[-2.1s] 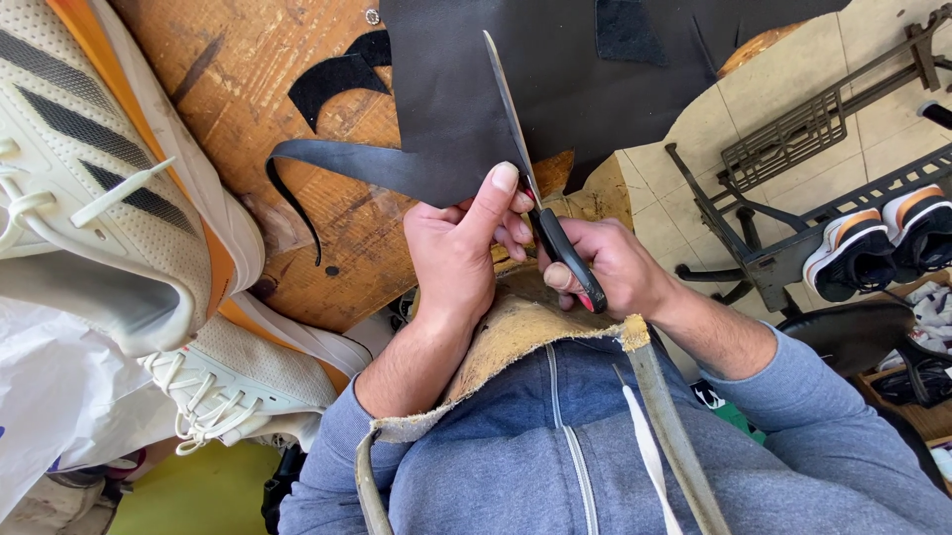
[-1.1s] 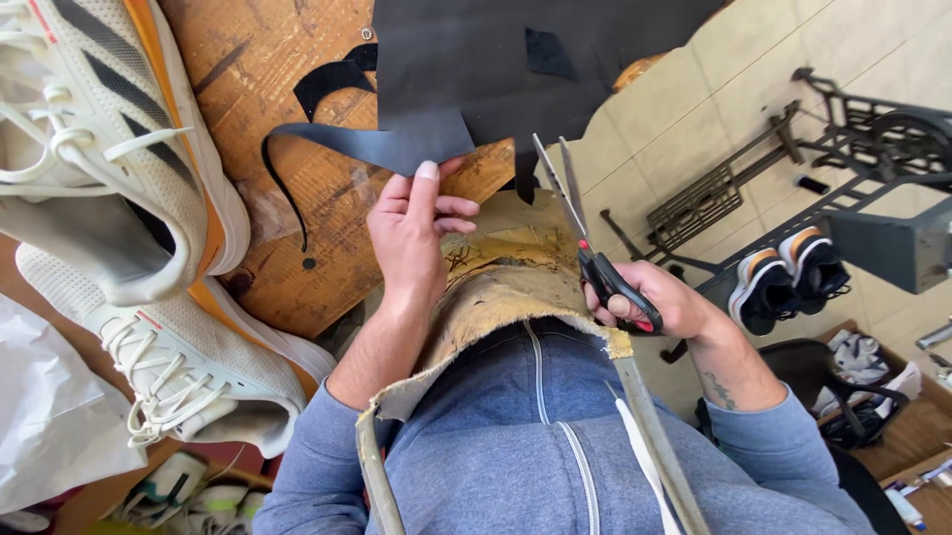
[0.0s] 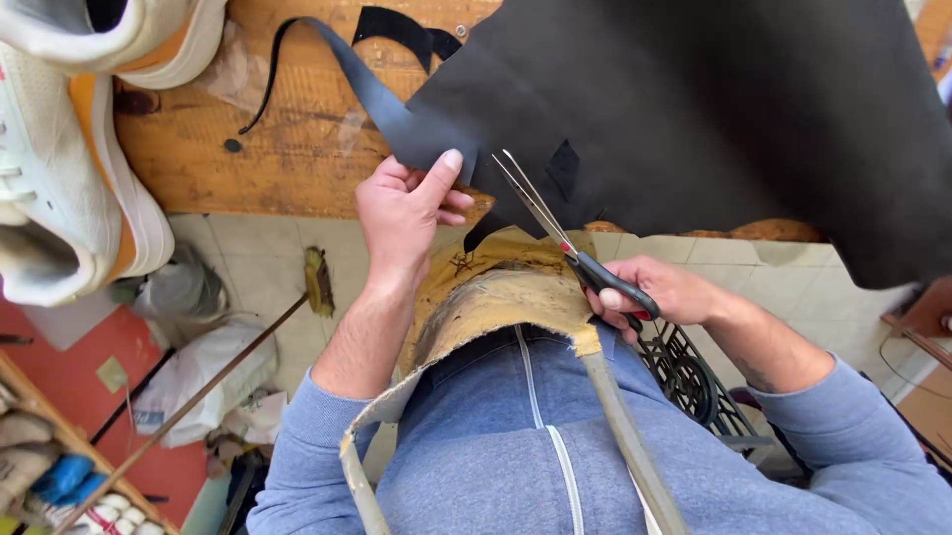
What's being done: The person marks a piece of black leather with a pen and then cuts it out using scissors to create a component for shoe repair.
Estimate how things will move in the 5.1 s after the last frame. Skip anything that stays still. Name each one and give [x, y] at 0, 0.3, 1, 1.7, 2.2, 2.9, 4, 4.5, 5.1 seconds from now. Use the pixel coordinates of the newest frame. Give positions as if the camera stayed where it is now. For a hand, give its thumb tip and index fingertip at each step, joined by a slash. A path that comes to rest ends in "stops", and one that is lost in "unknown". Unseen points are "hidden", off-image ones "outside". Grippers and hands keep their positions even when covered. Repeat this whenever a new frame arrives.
black-handled scissors: [567, 248] [553, 239] [524, 216] [515, 205] [513, 205] [510, 204] stops
large black leather sheet: [684, 119] [673, 109] [645, 97] [616, 89] [609, 88] [607, 87] stops
left hand: [454, 159]/[445, 159] [450, 163]/[441, 167] [468, 164]/[465, 170] [466, 168]/[464, 172] [464, 168]/[463, 170] [463, 170]/[463, 175] stops
right hand: [599, 299]/[599, 313] [589, 286]/[588, 303] [548, 272]/[560, 285] [533, 254]/[549, 266] [527, 253]/[538, 264] [526, 254]/[539, 261] [522, 249]/[536, 259] stops

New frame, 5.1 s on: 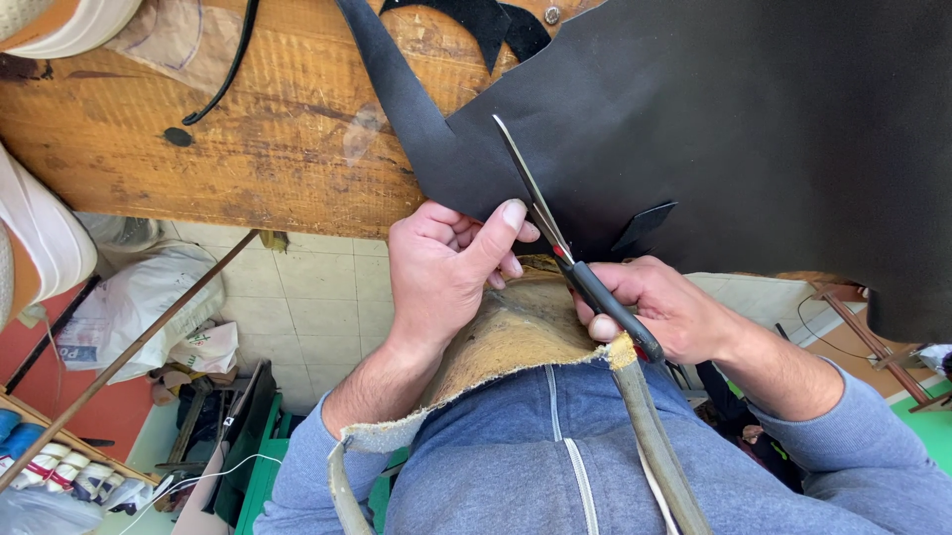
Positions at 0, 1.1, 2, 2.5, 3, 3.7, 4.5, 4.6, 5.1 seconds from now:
left hand: [510, 216]/[507, 221] [512, 216]/[509, 224] [509, 217]/[506, 226] [507, 218]/[505, 226] [501, 199]/[503, 201] [503, 204]/[502, 210] stops

